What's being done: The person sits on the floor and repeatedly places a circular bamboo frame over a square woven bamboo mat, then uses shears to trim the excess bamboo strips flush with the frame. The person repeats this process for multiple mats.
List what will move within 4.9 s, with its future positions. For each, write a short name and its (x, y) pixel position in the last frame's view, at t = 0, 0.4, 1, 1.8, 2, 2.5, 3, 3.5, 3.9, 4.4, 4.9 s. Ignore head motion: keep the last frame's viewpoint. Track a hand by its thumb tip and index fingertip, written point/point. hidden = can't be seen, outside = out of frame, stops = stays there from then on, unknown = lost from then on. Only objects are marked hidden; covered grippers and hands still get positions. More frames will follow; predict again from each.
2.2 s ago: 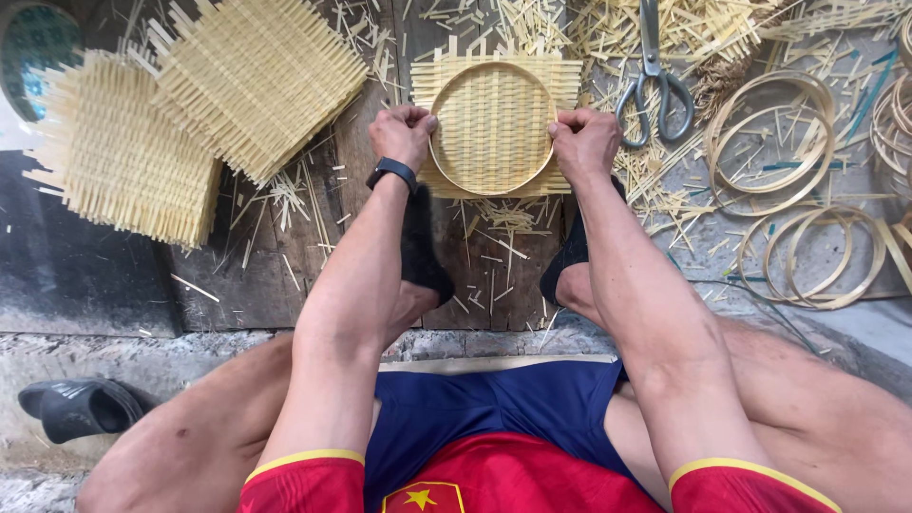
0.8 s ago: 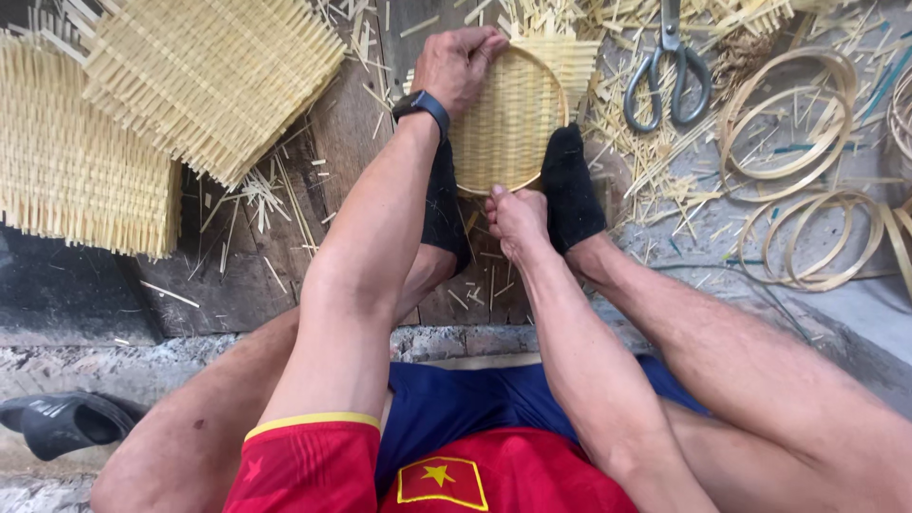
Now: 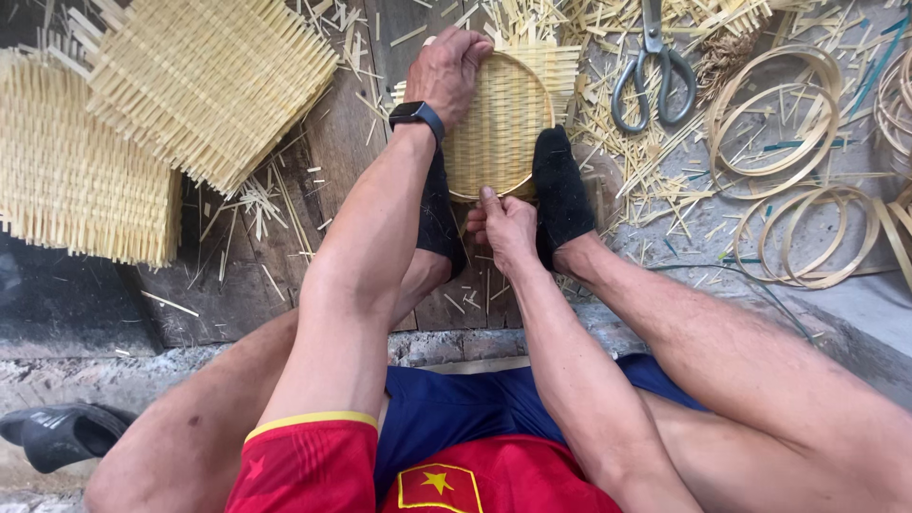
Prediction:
large metal shears: (653, 54) (653, 54) (653, 54) (653, 54) (653, 54) (653, 54) (653, 54) (645, 108) (603, 150) (590, 132) (572, 131)
woven bamboo mat: (490, 121) (490, 121) (516, 114) (503, 129) (493, 149) (508, 162) (504, 150) (509, 127) (504, 145) (508, 151) (506, 154)
bamboo hoop: (486, 124) (498, 129) (503, 118) (493, 132) (487, 153) (505, 159) (493, 154) (496, 136) (493, 153) (497, 154) (501, 157)
left hand: (487, 44)/(482, 46) (493, 45)/(493, 45) (491, 33)/(488, 31) (448, 74)/(433, 60) (428, 113)/(426, 116) (503, 118)/(481, 73) (464, 212)/(481, 199) (524, 171)/(503, 96) (523, 193)/(502, 110) (527, 190)/(495, 107) (513, 203)/(520, 114)
right hand: (483, 190)/(478, 207) (483, 194)/(481, 210) (554, 39)/(566, 63) (459, 52)/(473, 64) (447, 76)/(469, 83) (684, 44)/(692, 46) (637, 158)/(655, 142) (628, 171)/(640, 155) (591, 179)/(619, 150) (602, 160)/(630, 143) (609, 148)/(630, 139)

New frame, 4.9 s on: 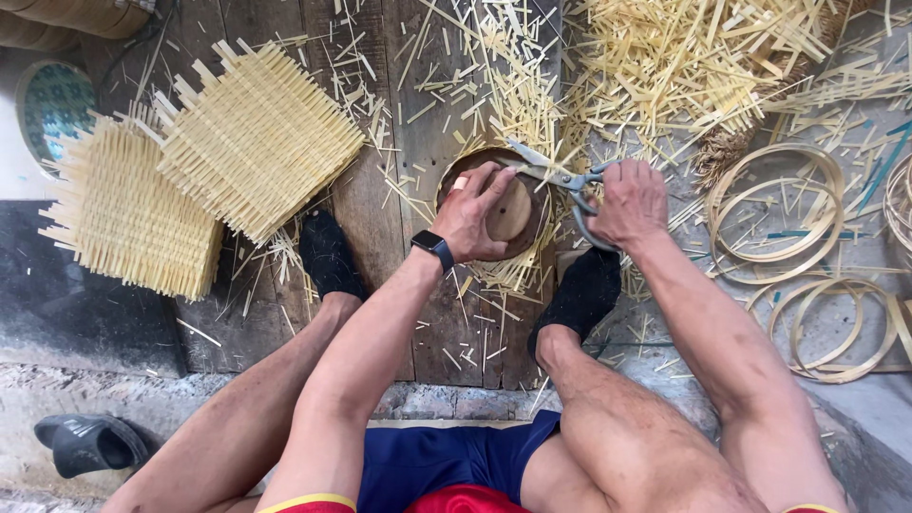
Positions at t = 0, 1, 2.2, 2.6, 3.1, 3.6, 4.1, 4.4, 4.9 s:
large metal shears: (569, 181) (582, 178) (562, 169) (564, 167) (573, 172) (590, 160) (656, 149) stops
round wooden mold with knob: (493, 204) (496, 204) (492, 202) (494, 204) (494, 204) (497, 208) (509, 219) stops
bamboo hoop: (493, 204) (496, 203) (493, 201) (494, 203) (495, 204) (498, 207) (511, 216) stops
left hand: (504, 246)/(512, 167) (494, 255)/(523, 182) (509, 242)/(501, 167) (489, 248)/(518, 180) (502, 243)/(509, 167) (504, 245)/(518, 176) (531, 165)/(521, 158) (534, 158)/(520, 157) (464, 203)/(454, 198)
right hand: (607, 198)/(628, 191) (607, 184)/(627, 183) (603, 187)/(621, 176) (607, 183)/(623, 173) (607, 183)/(626, 180) (606, 183)/(635, 182) (555, 213)/(560, 210) (557, 211)/(562, 212) (567, 220)/(572, 215)

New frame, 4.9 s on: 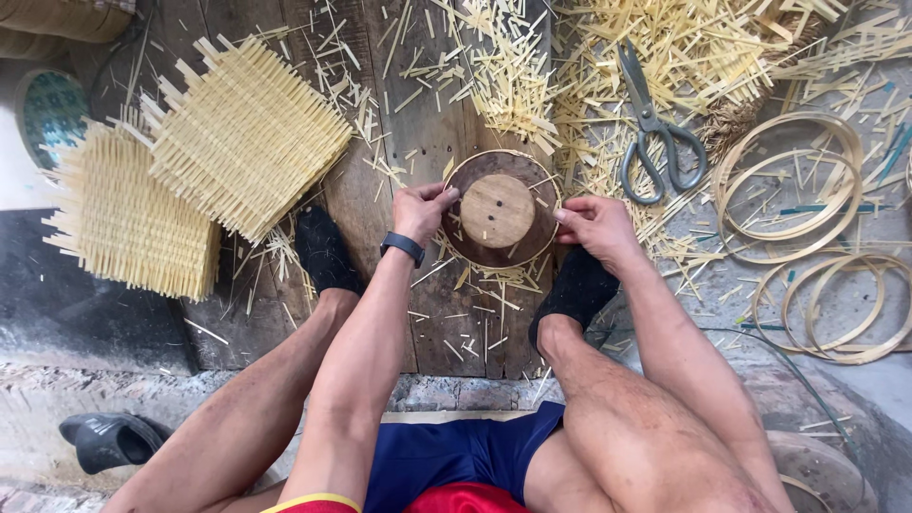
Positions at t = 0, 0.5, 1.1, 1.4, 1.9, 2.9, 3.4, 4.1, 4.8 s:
round wooden mold with knob: (499, 208) (504, 189) (515, 200) (517, 190) (591, 209) (490, 177) (484, 225) hidden hidden
bamboo hoop: (500, 208) (506, 190) (505, 193) (507, 187) (434, 202) hidden hidden hidden hidden
woven bamboo mat: (251, 138) (251, 138) (251, 138) (251, 138) (251, 138) (244, 128) (437, 139) (496, 175) (495, 166)
left hand: (455, 192)/(445, 187) (464, 222)/(474, 223) (475, 209)/(472, 179) (473, 191)/(477, 170) (390, 208)/(395, 212) (301, 173)/(276, 140) (426, 221)/(440, 195) (432, 189)/(421, 176) (393, 167)/(376, 151)
right hand: (562, 205)/(568, 199) (548, 223)/(547, 224) (509, 225)/(558, 165) (515, 220)/(551, 170) (620, 224)/(608, 180) (550, 211)/(550, 206) (596, 175)/(566, 175) (551, 179)/(566, 162) (748, 219)/(745, 223)

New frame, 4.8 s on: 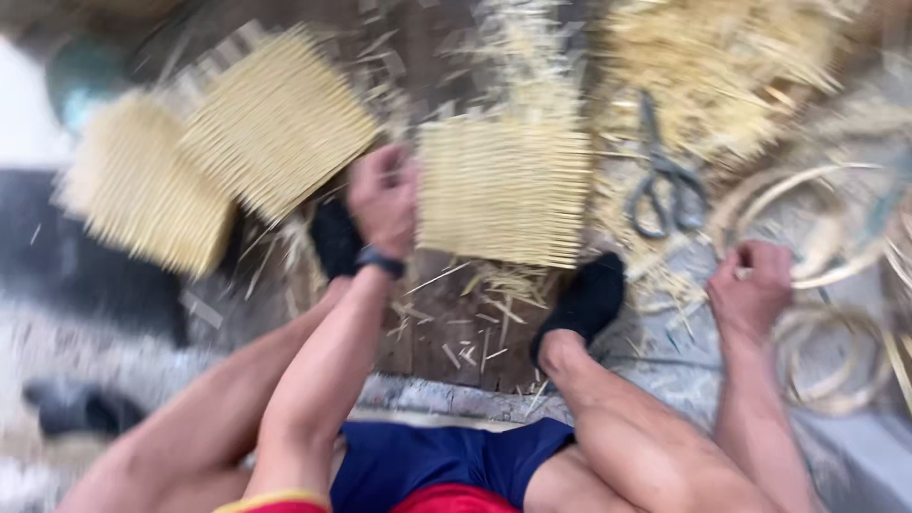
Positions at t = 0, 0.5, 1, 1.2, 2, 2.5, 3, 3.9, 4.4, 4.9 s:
bamboo hoop: (798, 228) (583, 266) (568, 296) (560, 265) (501, 179) (512, 186) (517, 183) (519, 182) (514, 187) (511, 184)
left hand: (420, 167)/(406, 151) (548, 190)/(560, 202) (494, 156)/(510, 228) (495, 154)/(519, 200) (431, 139)/(440, 155) (455, 183)/(450, 174) (457, 178)/(450, 173) (525, 128)/(528, 116) (521, 122)/(520, 121) (521, 115)/(520, 113)
right hand: (727, 253)/(725, 255) (578, 211)/(588, 180) (519, 221)/(517, 214) (518, 194)/(533, 174) (572, 172)/(570, 170) (573, 191)/(579, 183) (577, 185)/(580, 180) (504, 239)/(500, 257) (516, 244)/(518, 256) (562, 116)/(565, 140)

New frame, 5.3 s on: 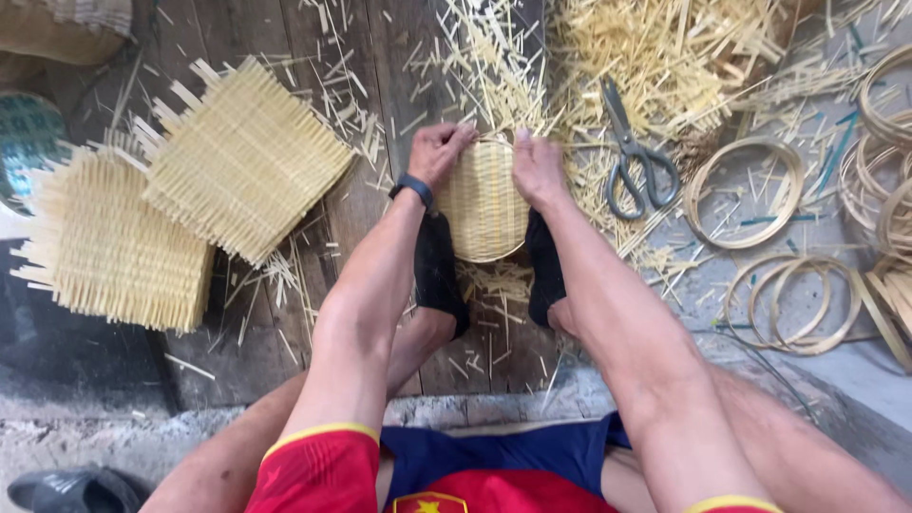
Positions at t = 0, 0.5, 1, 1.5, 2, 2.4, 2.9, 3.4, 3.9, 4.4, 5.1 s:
large metal shears: (630, 150) (630, 150) (612, 164) (613, 232) (577, 203) (566, 209) (557, 189) (558, 195) (565, 193) (545, 190) (556, 197)
round wooden mold with knob: hidden (487, 176) (480, 198) (478, 204) (484, 203) (482, 203) (486, 207) (486, 216) (485, 215) (486, 217) (479, 220)
woven bamboo mat: (482, 198) (480, 197) (477, 195) (481, 199) (481, 200) (480, 201) (485, 204) (484, 213) stops
bamboo hoop: (482, 198) (479, 199) (475, 200) (475, 205) (484, 204) (482, 203) (485, 207) (484, 217) (484, 216) (484, 219) (477, 222)
left hand: (466, 130)/(464, 141) (476, 194)/(470, 173) (496, 244)/(502, 180) (510, 226)/(493, 170) (529, 222)/(476, 175) (531, 222)/(475, 175) (523, 240)/(490, 177) (519, 247)/(487, 186) (511, 250)/(487, 185) (498, 264)/(508, 198) (504, 250)/(462, 194)
right hand: (527, 125)/(529, 157) (724, 180)/(745, 180) (617, 217)/(642, 189) (606, 255)/(630, 244) (582, 238)/(614, 212) (577, 238)/(607, 224) (587, 207)/(604, 198) (582, 205)/(596, 198) (576, 204)/(598, 193) stops

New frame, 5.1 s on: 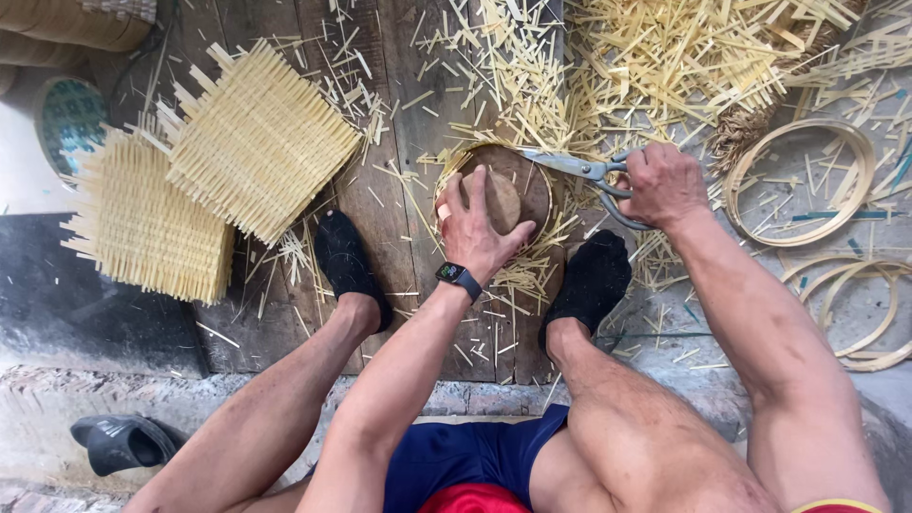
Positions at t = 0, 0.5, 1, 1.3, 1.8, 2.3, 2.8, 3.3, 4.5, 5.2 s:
large metal shears: (591, 171) (582, 168) (571, 166) (582, 164) (579, 163) (634, 137) (658, 146) stops
round wooden mold with knob: (494, 198) (498, 205) (498, 202) (498, 200) (498, 200) (509, 210) (509, 210) (513, 216) (534, 199) (585, 210)
woven bamboo mat: (494, 198) (498, 202) hidden hidden hidden hidden hidden hidden hidden (468, 186)
bamboo hoop: (494, 198) (498, 205) (498, 202) (498, 199) (499, 200) (501, 207) (516, 213) (513, 214) (524, 191) (467, 186)
left hand: (522, 230)/(478, 167) (520, 234)/(516, 175) (524, 233)/(498, 166) (514, 239)/(513, 169) (519, 245)/(526, 180) (506, 181)/(489, 142) (530, 157)/(522, 149) (460, 188)/(455, 186) (487, 222)/(482, 202) (404, 159)/(417, 196)
right hand: (612, 179)/(636, 168) (611, 188)/(638, 168) (605, 185)/(631, 166) (612, 184)/(637, 166) (606, 186)/(634, 161) (640, 165)/(670, 160) (556, 206)/(563, 205) (562, 227)/(573, 217) (553, 216)/(569, 194) (626, 231)/(587, 201)

